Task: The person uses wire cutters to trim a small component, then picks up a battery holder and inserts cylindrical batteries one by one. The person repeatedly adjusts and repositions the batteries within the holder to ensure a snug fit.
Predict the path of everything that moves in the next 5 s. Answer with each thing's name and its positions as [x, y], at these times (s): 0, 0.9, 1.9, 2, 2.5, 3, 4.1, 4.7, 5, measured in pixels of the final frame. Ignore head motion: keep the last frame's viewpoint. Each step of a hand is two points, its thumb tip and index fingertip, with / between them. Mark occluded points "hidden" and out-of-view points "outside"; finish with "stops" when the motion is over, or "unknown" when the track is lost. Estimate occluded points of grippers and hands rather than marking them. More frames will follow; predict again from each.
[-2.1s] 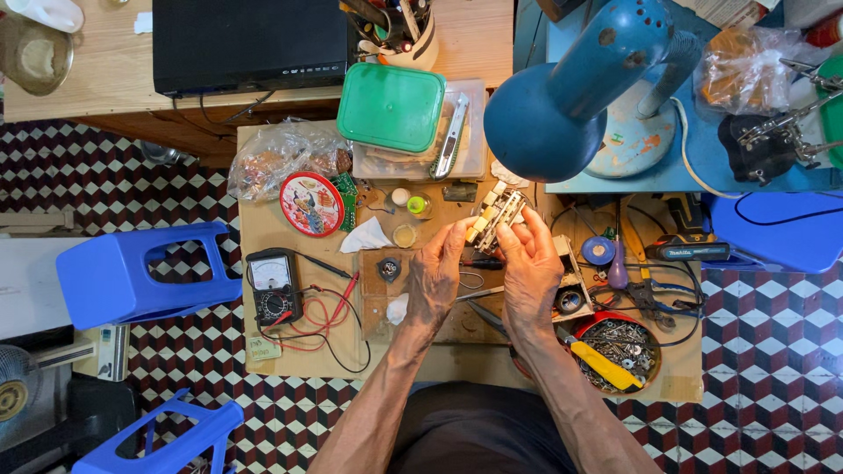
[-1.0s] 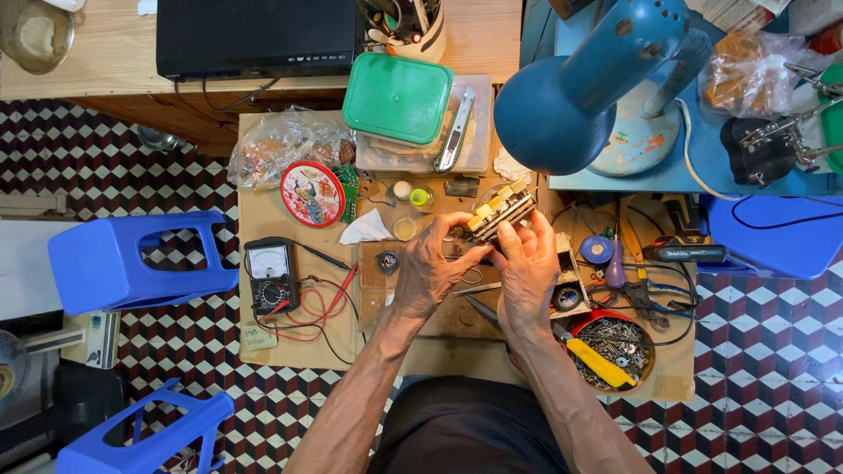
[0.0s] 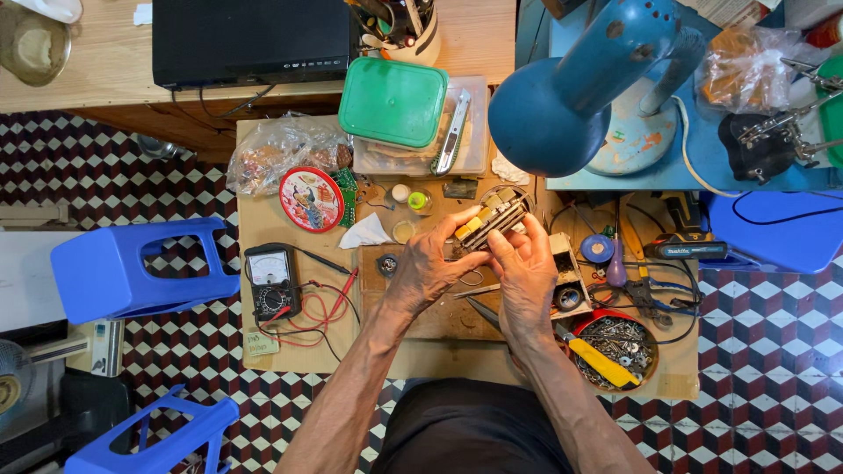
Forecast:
left hand: [487, 257]/[474, 206] [491, 256]/[481, 213] [489, 239]/[477, 195] [489, 239]/[477, 195] [490, 239]/[478, 197] [468, 221]/[462, 208] stops
right hand: [497, 237]/[518, 207] [501, 238]/[521, 208] [504, 221]/[512, 195] [503, 220]/[512, 194] [506, 219]/[513, 193] [498, 227]/[510, 193] [497, 231]/[506, 200] [498, 227]/[509, 199] [499, 225]/[508, 197]

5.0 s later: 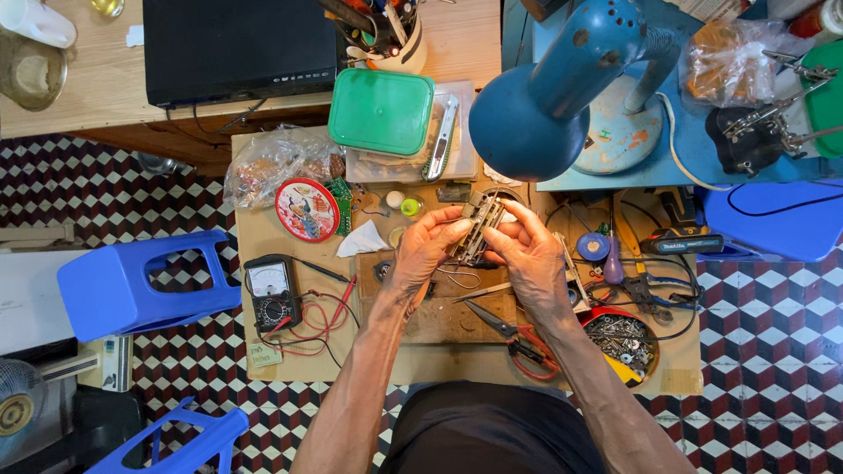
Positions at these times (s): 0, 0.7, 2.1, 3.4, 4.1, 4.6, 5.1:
small metal holder assembly with yellow and grey blocks: [478, 229] [477, 228] [473, 225] [483, 222] [488, 260] [482, 241] [474, 241]
left hand: [461, 223]/[465, 211] [459, 220]/[466, 207] [451, 210]/[460, 200] [443, 234]/[460, 217] [441, 233]/[465, 226] [439, 233]/[447, 219] [426, 244]/[437, 230]
right hand: [491, 231]/[499, 203] [491, 230]/[501, 204] [490, 226]/[497, 201] [499, 226]/[503, 199] [493, 249]/[474, 240] [512, 241]/[491, 224] [510, 238]/[502, 227]

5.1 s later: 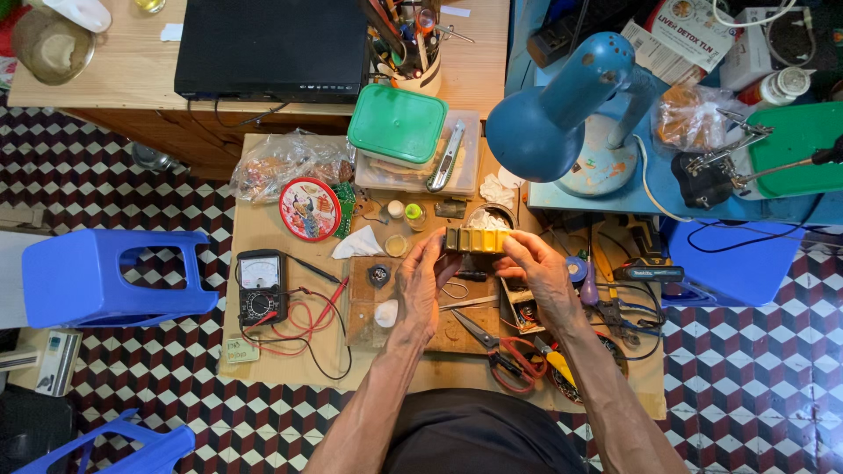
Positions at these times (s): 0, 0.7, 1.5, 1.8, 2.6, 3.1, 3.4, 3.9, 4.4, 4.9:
small metal holder assembly with yellow and grey blocks: [477, 244] [484, 248] [483, 251] [478, 252] [475, 248] [471, 265] [480, 271] [492, 244] [504, 218] [507, 220]
left hand: [434, 241]/[444, 232] [441, 248]/[455, 243] [464, 252]/[456, 244] [459, 253]/[452, 242] [455, 246]/[451, 236] [450, 267]/[439, 242] [461, 289]/[448, 246] [474, 264]/[481, 219] [486, 236]/[493, 194] [488, 229]/[489, 193]
right hand: [510, 242]/[501, 236] [522, 245]/[513, 252] [526, 252]/[517, 252] [520, 255]/[511, 251] [518, 255]/[510, 253] [508, 266]/[501, 259] [483, 295]/[491, 248] [502, 265]/[507, 219] [514, 236]/[522, 195] [516, 225]/[523, 206]

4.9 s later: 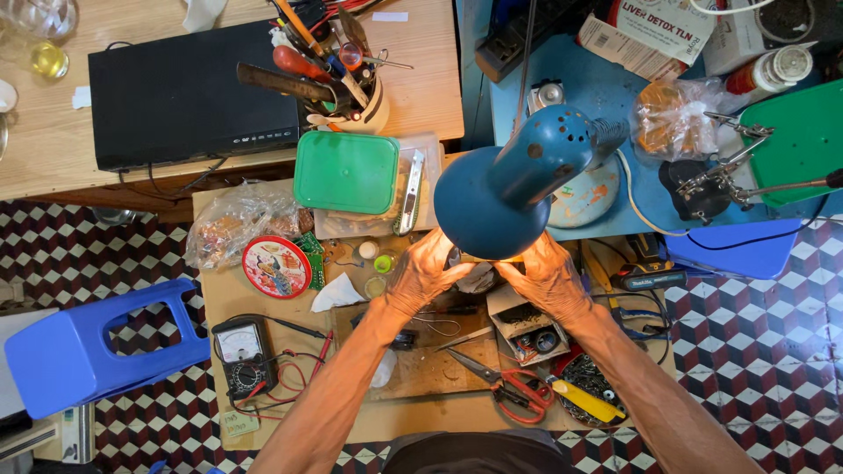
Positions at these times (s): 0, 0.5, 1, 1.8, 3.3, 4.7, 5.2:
small metal holder assembly with yellow and grey blocks: [487, 257] [490, 255] [489, 257] [487, 265] [484, 271] stops
left hand: [470, 266]/[462, 231] [474, 266]/[469, 235] [479, 269]/[478, 235] [473, 281]/[474, 242] [465, 290]/[466, 250] [471, 292]/[467, 249] [462, 294]/[455, 258]
right hand: [498, 262]/[502, 243] [498, 260]/[499, 239] [504, 264]/[497, 240] [497, 281]/[495, 246] [499, 293]/[495, 248] [497, 288]/[494, 246] [519, 288]/[515, 253]

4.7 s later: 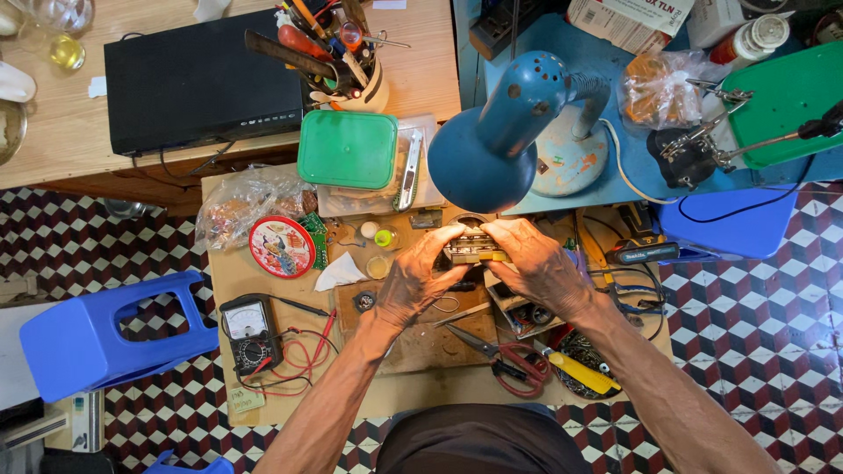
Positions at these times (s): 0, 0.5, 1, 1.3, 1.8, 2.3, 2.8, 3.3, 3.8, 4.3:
small metal holder assembly with yellow and grey blocks: [476, 249] [474, 250] [471, 266] [465, 264] [466, 259] [470, 256] [472, 256] [476, 252] [469, 251] [470, 249]
left hand: [465, 269]/[461, 225] [457, 271]/[450, 238] [434, 270]/[452, 266] [418, 267]/[441, 266] [421, 266]/[438, 264] [429, 262]/[445, 258] [432, 268]/[448, 269] [438, 257]/[450, 264] [433, 251]/[434, 259] [434, 253]/[438, 244]
right hand: [491, 266]/[487, 223] [512, 264]/[508, 231] [507, 256]/[500, 251] [499, 250]/[502, 253] [497, 250]/[508, 255] [504, 244]/[508, 253] [513, 244]/[509, 246] [518, 241]/[516, 242] [512, 243]/[512, 246] [513, 237]/[515, 239]

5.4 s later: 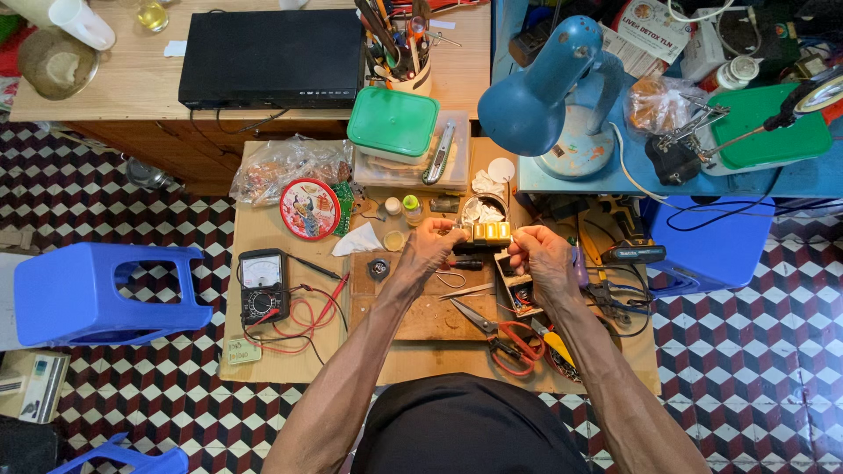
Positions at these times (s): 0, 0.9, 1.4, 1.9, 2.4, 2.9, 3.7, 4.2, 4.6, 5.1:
small metal holder assembly with yellow and grey blocks: [482, 236] [485, 218] [488, 214] [489, 204] [492, 218] [488, 214] [473, 212] [470, 210] [476, 212] [476, 213]
left hand: [465, 234]/[451, 228] [470, 201]/[451, 219] [471, 204]/[457, 193] [466, 210]/[457, 184] [473, 220]/[475, 193] [480, 220]/[478, 211] [481, 222]/[468, 190] [473, 216]/[464, 193] [476, 219]/[473, 192] [473, 220]/[472, 192]
right hand: [518, 233]/[515, 235] [523, 216]/[522, 219] [523, 221]/[521, 226] [524, 221]/[526, 223] [523, 220]/[524, 222] [491, 221]/[515, 192] [500, 205]/[492, 209] [496, 202]/[484, 205] [500, 206]/[488, 206] [502, 205]/[491, 208]

